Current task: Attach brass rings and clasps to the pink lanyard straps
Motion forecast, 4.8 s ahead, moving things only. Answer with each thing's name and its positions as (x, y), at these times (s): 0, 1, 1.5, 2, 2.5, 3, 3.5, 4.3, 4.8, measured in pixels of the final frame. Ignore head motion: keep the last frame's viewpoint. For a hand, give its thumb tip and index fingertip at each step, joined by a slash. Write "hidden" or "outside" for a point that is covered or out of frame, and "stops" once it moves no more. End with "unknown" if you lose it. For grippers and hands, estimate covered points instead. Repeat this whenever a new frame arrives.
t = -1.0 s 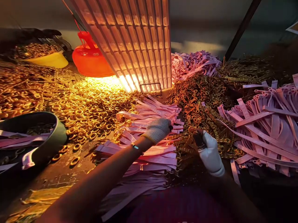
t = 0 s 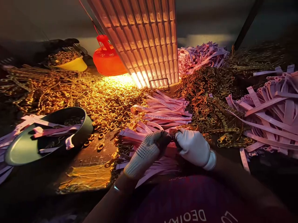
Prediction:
pink lanyard strap: (156, 145) (154, 138) (162, 134) hidden hidden hidden hidden hidden hidden
bunch of brass clasps: (174, 135) (176, 141) (197, 142) hidden hidden hidden hidden hidden hidden
bunch of brass clasps: hidden hidden hidden hidden (213, 114) (184, 140) (182, 140) (201, 124) (187, 130)
left hand: (172, 138)/(169, 143) (163, 143)/(163, 145) unknown
right hand: (179, 140)/(178, 139) (180, 143)/(179, 142) (214, 111)/(211, 109) unknown

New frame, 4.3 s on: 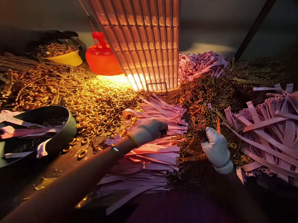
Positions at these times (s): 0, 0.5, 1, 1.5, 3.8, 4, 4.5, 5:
pink lanyard strap: (161, 128) (164, 126) (162, 120) hidden hidden hidden hidden hidden
bunch of brass clasps: (198, 138) (182, 142) (191, 141) (194, 144) hidden hidden hidden hidden
bunch of brass clasps: hidden hidden hidden hidden (194, 146) (187, 143) (183, 162) (181, 169)
left hand: (165, 135)/(166, 136) (172, 128)/(167, 129) (168, 123)/(171, 123) unknown
right hand: (203, 138)/(199, 135) (186, 142)/(180, 139) (200, 146)/(193, 134) (203, 152)/(194, 140) (200, 143)/(197, 138) (192, 145)/(187, 140) (189, 158)/(180, 144) (178, 159)/(177, 142)

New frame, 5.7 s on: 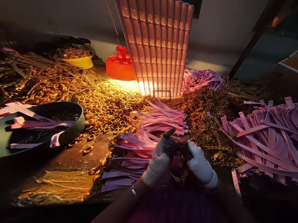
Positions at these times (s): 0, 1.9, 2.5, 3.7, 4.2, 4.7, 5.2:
pink lanyard strap: hidden (160, 134) (165, 155) (167, 153) (163, 150) (165, 143) hidden
bunch of brass clasps: (180, 162) (184, 147) (180, 147) (182, 146) (181, 155) (198, 154) hidden
left hand: (178, 142)/(173, 130) (170, 132)/(166, 134) (177, 149)/(174, 157) (176, 148)/(176, 156) unknown
right hand: (181, 150)/(177, 147) (185, 152)/(178, 141) (182, 154)/(178, 153) (182, 149)/(180, 149) (177, 154)/(181, 153) (216, 124)/(213, 121) (216, 122)/(214, 120)

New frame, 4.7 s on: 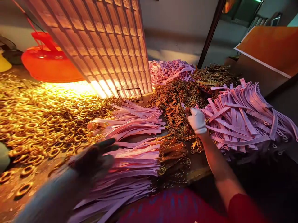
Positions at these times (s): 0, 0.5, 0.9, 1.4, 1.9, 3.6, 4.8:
pink lanyard strap: hidden hidden hidden hidden hidden (138, 124) (134, 157)
bunch of brass clasps: hidden hidden (164, 146) (154, 156) (162, 151) (169, 139) (154, 145)
left hand: (110, 149)/(117, 141) (144, 147)/(147, 143) (139, 147)/(136, 153) (149, 149)/(148, 154) (156, 149)/(153, 153) (148, 121)/(150, 124) (143, 148)/(144, 154)
right hand: (190, 114)/(187, 112) (191, 113)/(190, 111) (167, 130)/(162, 125) (157, 149)/(152, 147) (166, 150)/(160, 139) (167, 137)/(163, 132) (158, 147)/(153, 146)

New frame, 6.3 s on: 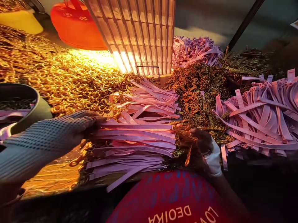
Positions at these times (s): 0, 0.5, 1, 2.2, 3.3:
bunch of brass clasps: hidden hidden hidden (168, 144) (183, 132)
right hand: (197, 142)/(194, 132) (194, 154)/(189, 154) (226, 145)/(222, 141) (165, 144)/(172, 142) (184, 130)/(180, 121)

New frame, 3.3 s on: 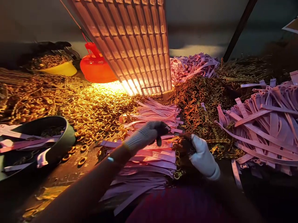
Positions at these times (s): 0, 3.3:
left hand: (170, 129)/(170, 133) (106, 104)/(107, 103)

